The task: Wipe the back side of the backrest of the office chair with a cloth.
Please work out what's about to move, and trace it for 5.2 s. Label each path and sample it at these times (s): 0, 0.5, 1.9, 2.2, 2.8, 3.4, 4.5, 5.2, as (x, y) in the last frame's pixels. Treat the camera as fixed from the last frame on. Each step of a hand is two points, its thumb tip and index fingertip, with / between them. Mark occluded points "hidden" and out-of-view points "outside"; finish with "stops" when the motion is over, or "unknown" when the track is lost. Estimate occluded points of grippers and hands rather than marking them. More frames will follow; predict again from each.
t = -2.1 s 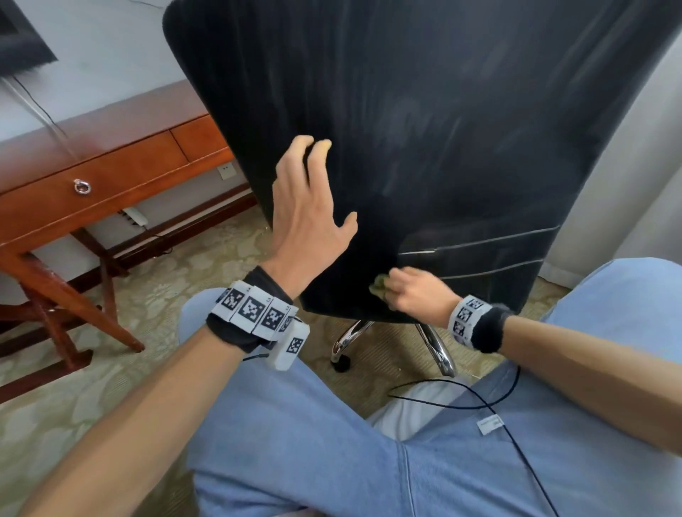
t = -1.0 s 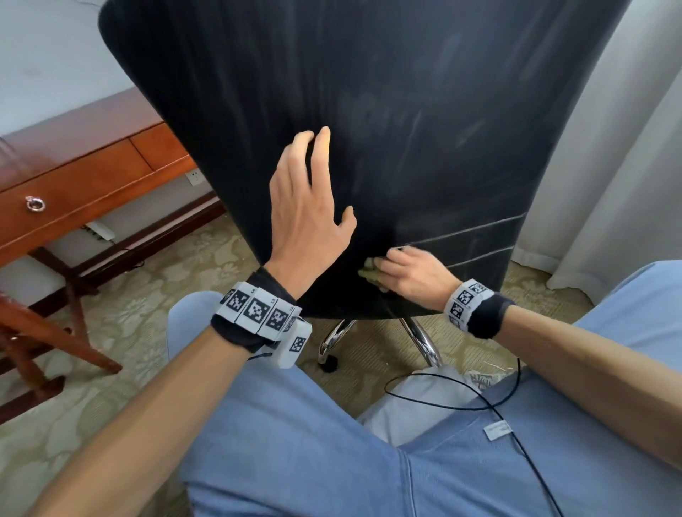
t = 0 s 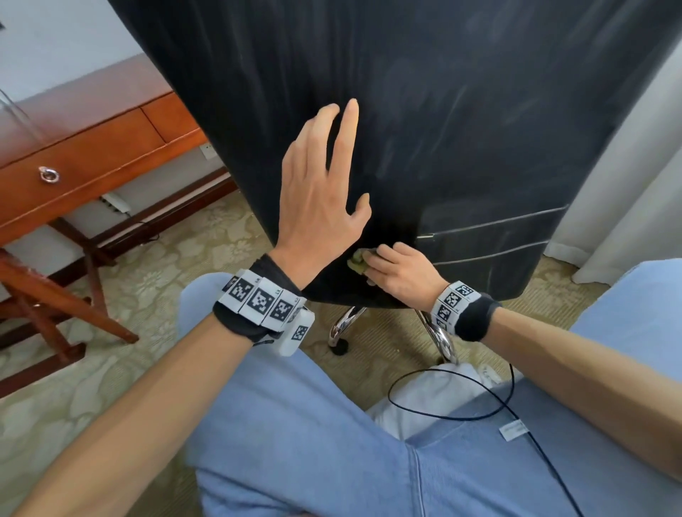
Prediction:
olive green cloth: (360, 261) (327, 270) hidden (392, 204) (395, 246) (365, 182) (422, 252) (400, 279)
black office chair: (405, 149) (401, 153) (398, 154) (407, 132) (411, 126) (408, 124) (392, 125) (386, 130)
left hand: (362, 191)/(343, 113) (339, 192)/(345, 114) (339, 186)/(347, 116) (355, 146)/(359, 101) (359, 173)/(345, 106) (324, 190)/(303, 116) (367, 195)/(356, 126) (353, 195)/(333, 129)
right hand: (372, 280)/(374, 274) (352, 285)/(350, 282) (347, 316)/(340, 315) (404, 207)/(401, 206) (406, 243)/(400, 242) (376, 176)/(367, 177) (431, 246)/(436, 255) (406, 280)/(410, 283)

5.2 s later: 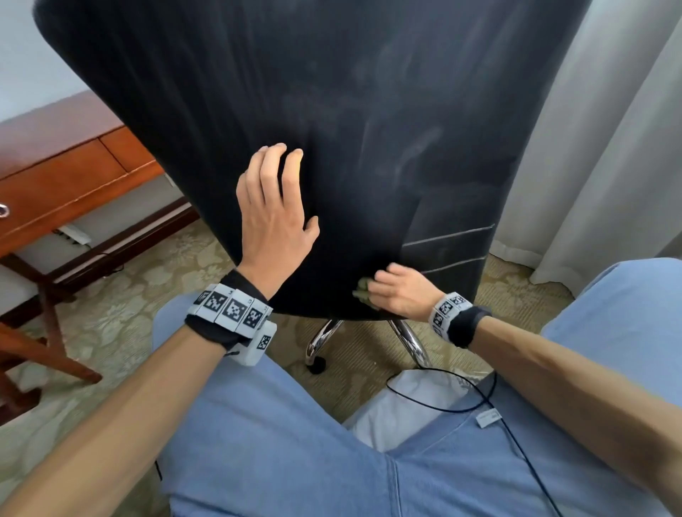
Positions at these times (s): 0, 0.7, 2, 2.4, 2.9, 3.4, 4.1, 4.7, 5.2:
olive green cloth: (364, 292) (348, 281) (382, 233) (369, 200) (483, 176) (536, 167) (533, 131) (522, 140) (490, 240)
black office chair: (336, 155) (332, 162) (334, 151) (334, 144) (334, 139) (344, 134) (373, 111) stops
left hand: (311, 215)/(286, 156) (302, 214)/(280, 156) (358, 202)/(356, 123) (342, 192)/(331, 119) (389, 200)/(406, 129) (407, 178)/(454, 106) (432, 162)/(487, 89) stops
right hand: (371, 292)/(374, 295) (354, 287)/(356, 286) (396, 227)/(396, 231) (380, 196)/(378, 204) (481, 186)/(486, 199) (532, 163)/(530, 182) (531, 130)/(530, 142) (522, 141)/(522, 155) (498, 235)/(494, 238)

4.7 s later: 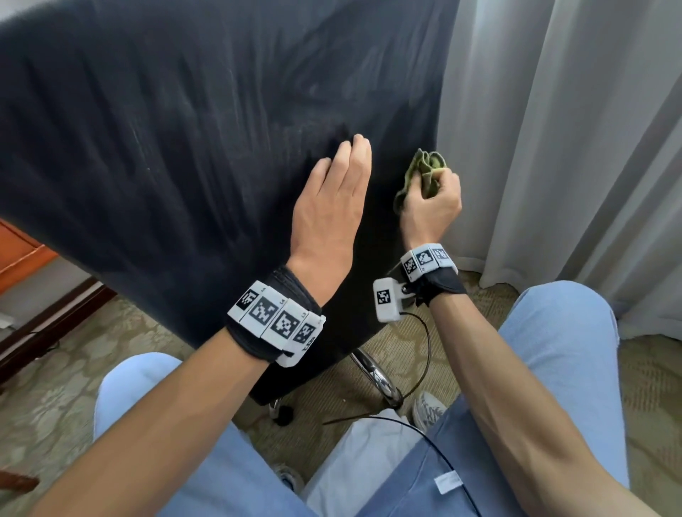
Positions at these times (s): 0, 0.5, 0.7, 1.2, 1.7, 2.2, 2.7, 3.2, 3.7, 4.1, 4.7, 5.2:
olive green cloth: (421, 174) (422, 264) (417, 180) (427, 277) (409, 207) (417, 259) (404, 224) (415, 293) (385, 257) (409, 250) (405, 236) (405, 236)
black office chair: (256, 176) (257, 174) (258, 175) (256, 175) (253, 179) (253, 175) (249, 177) (260, 178) (244, 177) (249, 178) (260, 177) (283, 202)
left hand: (329, 215)/(358, 142) (330, 213)/(362, 142) (331, 216)/(361, 142) (323, 224)/(351, 150) (325, 224)/(352, 151) (325, 220)/(351, 152) (321, 227)/(347, 152) (321, 225)/(351, 153) (303, 231)/(332, 160) (314, 226)/(344, 158) (334, 215)/(362, 149) (225, 231)/(241, 158)
right hand: (421, 174)/(424, 187) (427, 259)/(425, 262) (416, 177)/(416, 187) (427, 277)/(424, 280) (408, 217)/(408, 221) (415, 263)/(432, 250) (405, 235)/(410, 220) (415, 299)/(416, 298) (386, 259)/(389, 253) (410, 259)/(412, 254) (405, 245)/(407, 239) (401, 247)/(401, 234)

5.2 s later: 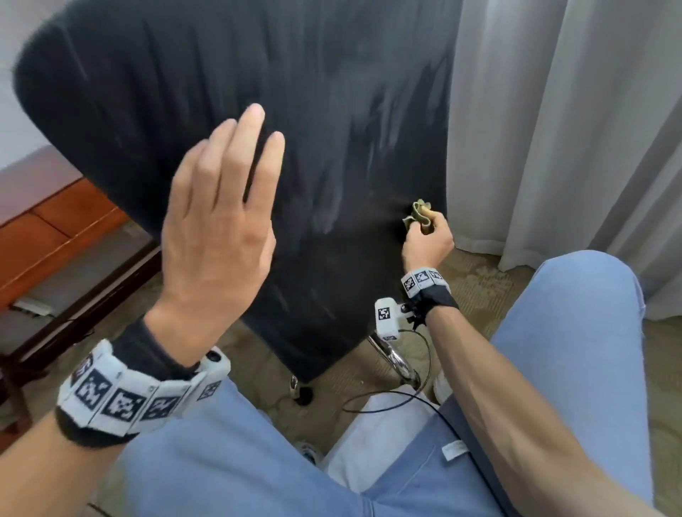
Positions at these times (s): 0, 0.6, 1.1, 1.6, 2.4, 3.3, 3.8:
olive green cloth: (420, 215) (394, 296) (306, 339) (57, 252) outside outside outside
black office chair: (298, 176) (300, 184) (285, 207) (350, 244) (350, 244) (350, 244) hidden
left hand: (244, 207)/(258, 133) (239, 245)/(124, 151) (207, 236)/(106, 131) outside outside outside outside
right hand: (416, 227)/(416, 214) (391, 285)/(393, 295) (308, 330)/(312, 331) (39, 240)/(44, 219) outside outside outside

